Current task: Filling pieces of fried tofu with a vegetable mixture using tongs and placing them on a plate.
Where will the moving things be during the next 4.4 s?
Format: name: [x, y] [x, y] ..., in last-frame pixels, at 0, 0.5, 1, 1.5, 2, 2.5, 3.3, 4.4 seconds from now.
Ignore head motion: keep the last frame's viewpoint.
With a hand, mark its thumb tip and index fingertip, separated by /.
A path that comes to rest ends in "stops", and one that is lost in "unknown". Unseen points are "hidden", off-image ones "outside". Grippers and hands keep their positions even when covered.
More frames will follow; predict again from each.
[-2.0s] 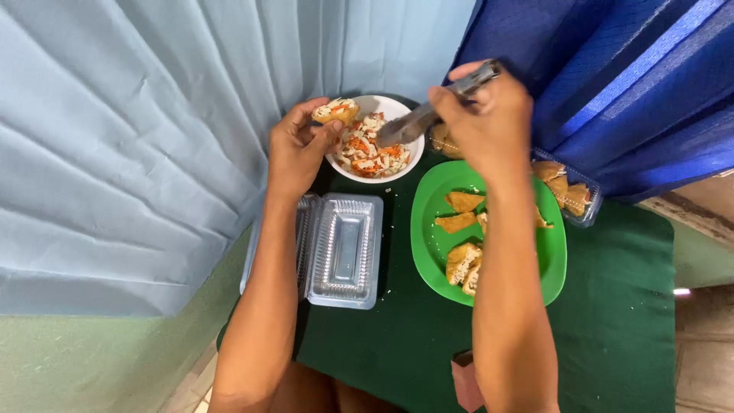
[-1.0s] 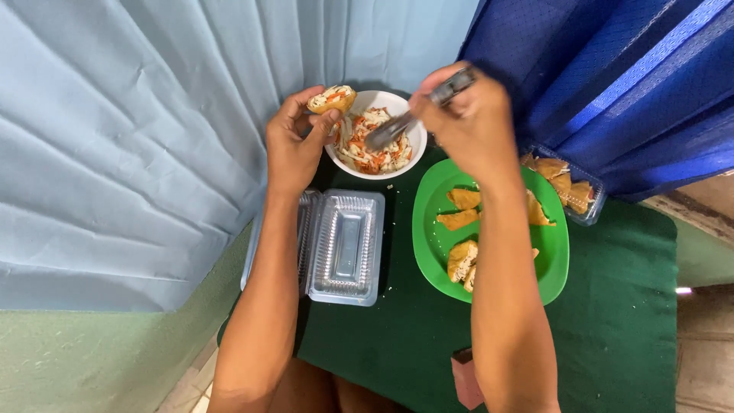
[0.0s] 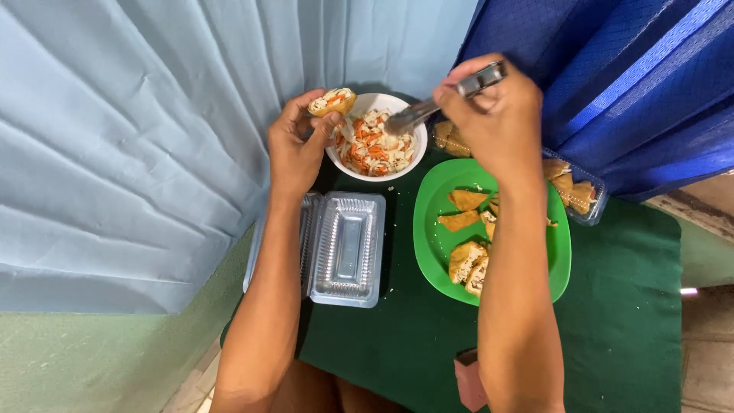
metal tongs: [440, 101] [433, 100] [446, 97] [439, 98] [464, 87] [457, 76] [455, 80] [451, 96]
stuffed fried tofu piece: [331, 102] [332, 106] [337, 109] [336, 109] [339, 112] [344, 118] [349, 119] [362, 128]
left hand: [337, 118]/[326, 94] [334, 121]/[324, 96] [340, 125]/[330, 100] [341, 124]/[331, 99] [338, 129]/[331, 101] [342, 137]/[335, 110] [344, 139]/[339, 109] [354, 141]/[351, 112]
right hand: [439, 95]/[452, 81] [429, 94]/[441, 75] [448, 83]/[460, 75] [439, 86]/[449, 77] [478, 70]/[489, 62] [484, 57]/[494, 47] [488, 60]/[491, 52] [484, 73]/[483, 74]

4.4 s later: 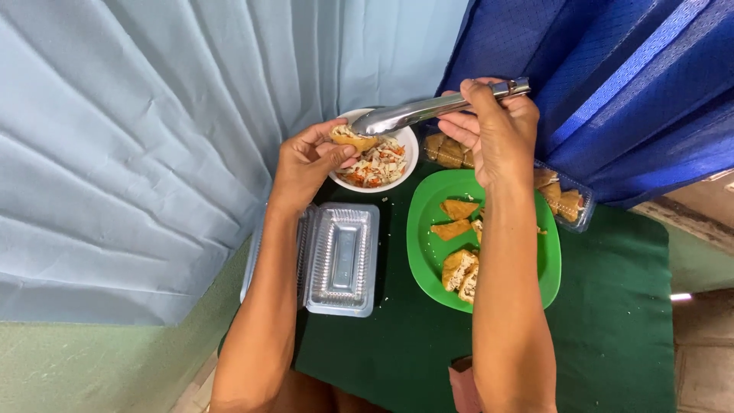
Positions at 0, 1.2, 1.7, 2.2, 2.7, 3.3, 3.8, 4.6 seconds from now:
metal tongs: [440, 106] [405, 114] [419, 112] [461, 105] [441, 115] [466, 101] [461, 111] [469, 101]
stuffed fried tofu piece: [356, 138] [349, 137] [343, 133] stops
left hand: [348, 150]/[345, 122] [349, 145]/[341, 124] [346, 142]/[337, 120] [343, 139]/[325, 104] [345, 140]/[322, 102] [342, 144]/[334, 113] [342, 142]/[334, 115] [345, 145]/[339, 119]
right hand: [472, 84]/[471, 84] [435, 87]/[438, 102] [448, 87]/[452, 102] [491, 78]/[504, 90] [448, 95]/[459, 94] [485, 83]/[492, 74] [468, 96]/[478, 86] [482, 84]/[496, 72]

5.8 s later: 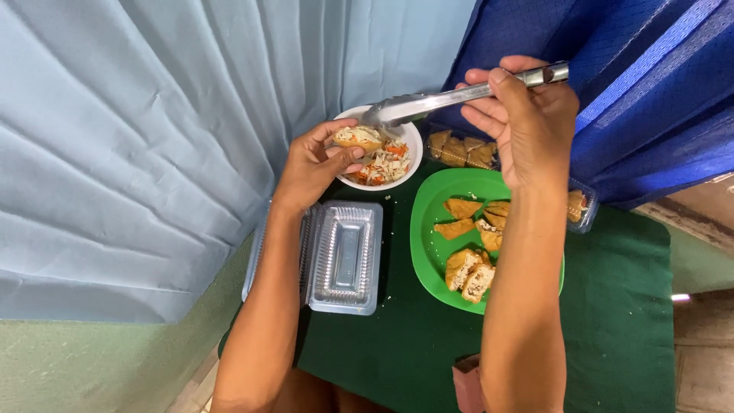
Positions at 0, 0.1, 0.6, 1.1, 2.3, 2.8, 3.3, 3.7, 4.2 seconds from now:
metal tongs: [463, 95] [450, 97] [427, 112] [427, 113] [472, 103] [463, 108] [453, 110] [452, 111] [461, 100]
left hand: [358, 154]/[356, 123] [358, 154]/[356, 124] [361, 150]/[351, 121] [364, 147]/[349, 126] [359, 145]/[343, 106] [351, 146]/[355, 123] [349, 145]/[340, 101] [349, 144]/[332, 98] [358, 154]/[344, 103]
right hand: [499, 76]/[507, 62] [489, 77]/[488, 67] [459, 87]/[461, 93] [457, 85]/[462, 97] [497, 78]/[510, 77] [471, 92]/[484, 82] [456, 94]/[468, 86] [455, 94]/[466, 86] [472, 91]/[488, 62]

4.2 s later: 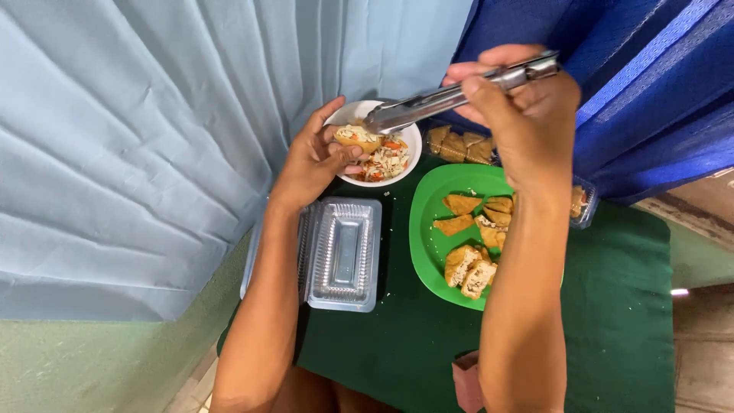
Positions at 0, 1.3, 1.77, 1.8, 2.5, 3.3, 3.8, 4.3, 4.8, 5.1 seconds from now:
metal tongs: [460, 95] [423, 135] [403, 155] [406, 156] stops
stuffed fried tofu piece: [358, 138] [344, 131] [342, 133] [343, 134] [410, 252] [413, 250] [393, 211] [391, 216] stops
left hand: [357, 151]/[342, 99] [346, 143]/[332, 100] [347, 145]/[333, 102] [348, 146]/[334, 102] [412, 264]/[402, 215] [402, 242]/[406, 231] [380, 208]/[384, 196] [385, 217]/[389, 198] [388, 220]/[389, 201] [389, 224]/[390, 202]
right hand: [471, 86]/[487, 56] [453, 95]/[458, 101] [468, 133]/[471, 129] [472, 135]/[474, 131] [442, 254]/[430, 251] [417, 255]/[422, 239] [395, 213]/[400, 198] [404, 216]/[406, 204] [400, 218]/[403, 209] [394, 225]/[401, 212]

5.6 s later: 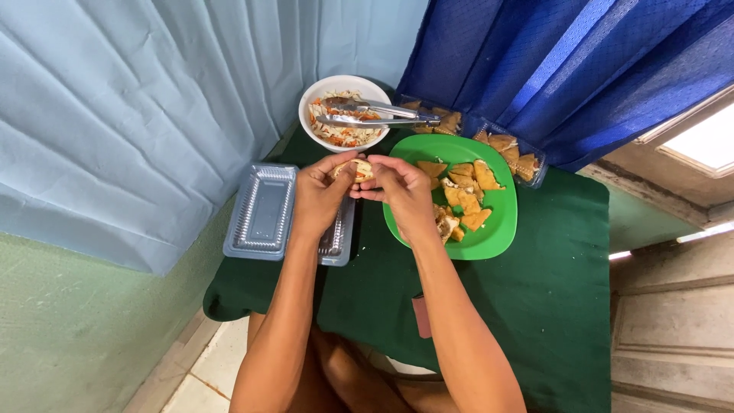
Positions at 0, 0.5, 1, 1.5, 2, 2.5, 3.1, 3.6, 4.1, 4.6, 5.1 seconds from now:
left hand: [350, 167]/[352, 151] [355, 167]/[355, 151] [352, 164]/[352, 149] [359, 169]/[360, 153] [354, 171]/[357, 156] [349, 174]/[356, 156] [356, 176]/[359, 156] [351, 174]/[356, 149] [349, 168]/[351, 144] [353, 176]/[364, 159] [343, 185]/[350, 158]
right hand: [373, 167]/[368, 158] [369, 167]/[369, 159] [367, 171]/[368, 158] [370, 174]/[371, 165] [363, 176]/[366, 166] [364, 178]/[369, 169] [365, 171]/[371, 167] [371, 165]/[374, 160] [364, 180]/[369, 154] [367, 177]/[370, 155] [358, 181]/[359, 156]

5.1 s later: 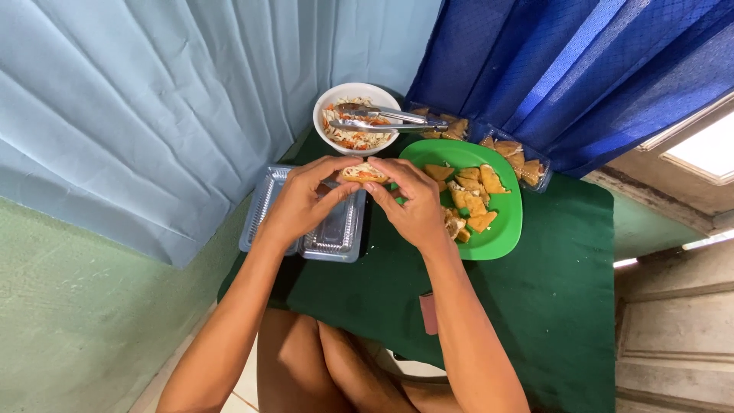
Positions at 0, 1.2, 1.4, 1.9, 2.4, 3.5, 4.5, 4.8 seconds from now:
stuffed fried tofu piece: [364, 173] [344, 183] [332, 185] [333, 185] [331, 185] [332, 183] [346, 184] [346, 184]
left hand: [354, 186]/[361, 160] [332, 191]/[341, 168] [323, 192]/[331, 168] [326, 194]/[334, 164] [327, 201]/[329, 160] [325, 186]/[298, 165] [412, 158]/[404, 126] [414, 208]/[406, 185]
right hand: [368, 182]/[370, 158] [351, 193]/[346, 168] [352, 195]/[344, 172] [351, 196]/[342, 183] [351, 196]/[345, 180] [351, 195]/[353, 181] [424, 183]/[410, 159] [482, 203]/[473, 188]

